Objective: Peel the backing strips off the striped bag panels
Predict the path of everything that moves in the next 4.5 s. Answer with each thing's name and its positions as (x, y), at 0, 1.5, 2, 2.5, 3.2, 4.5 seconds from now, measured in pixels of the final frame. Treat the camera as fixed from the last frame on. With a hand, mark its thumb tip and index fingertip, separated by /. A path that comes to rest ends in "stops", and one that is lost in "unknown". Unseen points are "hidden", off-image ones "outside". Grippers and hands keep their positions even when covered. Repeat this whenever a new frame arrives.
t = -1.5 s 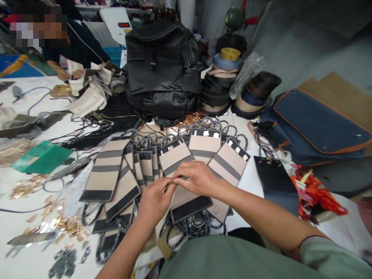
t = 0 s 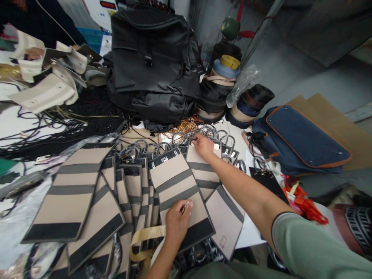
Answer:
tan tape backing strip: (146, 235) (141, 250) (136, 255) (161, 257) (162, 261) (158, 251)
left hand: (191, 204)/(192, 206) (185, 207)/(186, 212) (177, 208)/(177, 201) (172, 209)/(171, 214) (170, 203)/(171, 204) (155, 207)/(158, 216)
right hand: (194, 142)/(194, 141) (176, 154)/(176, 156) (176, 151)/(174, 148) (170, 207)/(168, 203) (168, 174)/(167, 176) (153, 209)/(153, 206)

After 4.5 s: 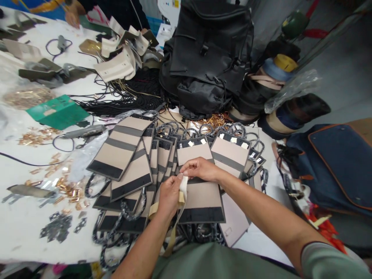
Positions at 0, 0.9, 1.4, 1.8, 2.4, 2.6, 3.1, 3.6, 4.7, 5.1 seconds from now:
tan tape backing strip: (180, 208) (172, 205) (173, 201) (172, 190) (178, 195) (180, 198) (195, 202) (201, 190) (209, 217) (216, 240)
striped bag panel with black end: (199, 183) (199, 183) (199, 183) (199, 183) (199, 183) (199, 183) (199, 183) (199, 183) (327, 196) hidden
striped bag panel with beige end: (237, 213) (237, 213) (237, 213) (237, 213) (245, 200) (277, 215) (247, 184) hidden outside (329, 220)
left hand: (182, 175)/(181, 184) (182, 175)/(181, 178) (182, 170)/(181, 175) (181, 166)/(178, 169) (188, 170)/(182, 168) (191, 172)/(185, 169) (211, 174)/(201, 172) (218, 166)/(210, 166) (224, 199)/(217, 198) (234, 204)/(223, 211)
right hand: (183, 175)/(180, 174) (180, 145)/(179, 147) (184, 138)/(183, 137) (187, 133)/(187, 130) (269, 203)/(263, 203) (320, 218)/(307, 207) (273, 169)/(263, 163) unknown

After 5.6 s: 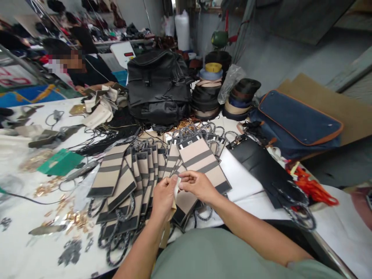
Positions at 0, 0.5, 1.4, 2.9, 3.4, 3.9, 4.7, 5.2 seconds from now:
tan tape backing strip: (172, 205) (160, 226) (156, 215) (160, 179) (156, 182) (153, 180) (152, 182) (151, 185)
left hand: (175, 176)/(175, 189) (169, 199)/(165, 207) (170, 183)/(172, 177) (182, 157)/(183, 159) (183, 163)/(182, 159) (181, 163)/(180, 167) (176, 159)/(176, 167) (174, 160)/(174, 165)
right hand: (180, 185)/(181, 177) (169, 195)/(171, 186) (168, 179)/(168, 179) (199, 134)/(199, 134) (182, 160)/(180, 158) (182, 159)/(182, 161) (190, 137)/(187, 136) (173, 163)/(175, 162)

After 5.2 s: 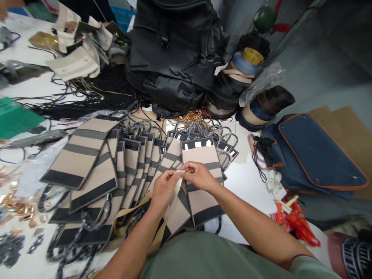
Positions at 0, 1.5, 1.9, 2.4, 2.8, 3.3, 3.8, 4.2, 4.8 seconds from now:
tan tape backing strip: (142, 204) (145, 196) (155, 212) (161, 211) (178, 235) (166, 202) (168, 195) (164, 193) (164, 197)
striped bag panel with black back: (204, 181) (204, 182) (237, 186) (257, 206) (258, 200) stops
left hand: (180, 173)/(178, 176) (186, 171)/(184, 174) (206, 193)/(202, 195) (199, 194)/(193, 197) (199, 197)/(193, 194) (204, 197)/(201, 197) (204, 195)/(202, 198) (201, 195)/(199, 193) (203, 200)/(196, 207)
right hand: (179, 176)/(180, 174) (186, 152)/(188, 146) (248, 157)/(243, 152) (253, 184)/(253, 179) (201, 197)/(199, 194) (209, 197)/(205, 194) (226, 181)/(222, 182) (223, 180)/(224, 179) (217, 190)/(216, 182)

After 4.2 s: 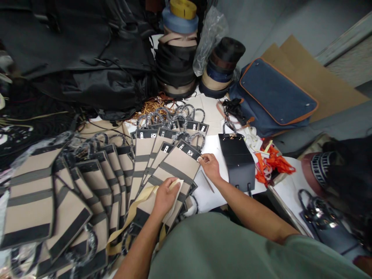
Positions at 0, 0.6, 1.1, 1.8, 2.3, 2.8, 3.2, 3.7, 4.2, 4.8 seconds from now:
tan tape backing strip: (139, 200) (136, 206) (134, 208) (133, 205) (131, 208) (126, 219) (128, 216) (131, 207) (131, 203) (126, 210)
left hand: (180, 183)/(180, 182) (180, 189)/(177, 197) (181, 191)/(182, 189) (175, 183)/(176, 186) (174, 183)/(173, 191) (172, 193)/(170, 189) (173, 193)/(173, 194) (171, 189)/(171, 192) (171, 186)/(170, 190) (167, 189)/(166, 191)
right hand: (200, 159)/(202, 157) (191, 173)/(189, 165) (185, 188)/(183, 189) (189, 153)/(188, 155) (194, 150)/(194, 144) (172, 193)/(171, 191) (174, 192)/(172, 191) (183, 148)/(182, 149) (184, 147)/(187, 148) (194, 154)/(195, 148)

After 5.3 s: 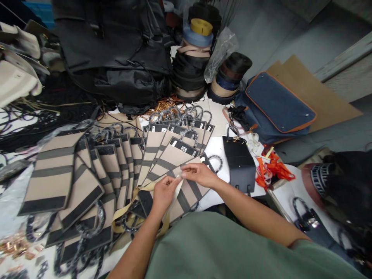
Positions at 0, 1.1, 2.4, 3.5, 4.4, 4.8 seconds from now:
tan tape backing strip: (139, 192) (141, 189) (165, 221) (137, 191) (131, 196) (135, 193)
left hand: (180, 178)/(175, 186) (180, 180)/(180, 185) (174, 190)/(173, 187) (172, 184)/(173, 187) (167, 191)/(164, 193) (168, 192)/(167, 196)
right hand: (185, 174)/(183, 169) (183, 172)/(183, 174) (173, 185)/(172, 183) (183, 150)/(182, 151) (166, 193)/(163, 188) (170, 189)/(166, 190)

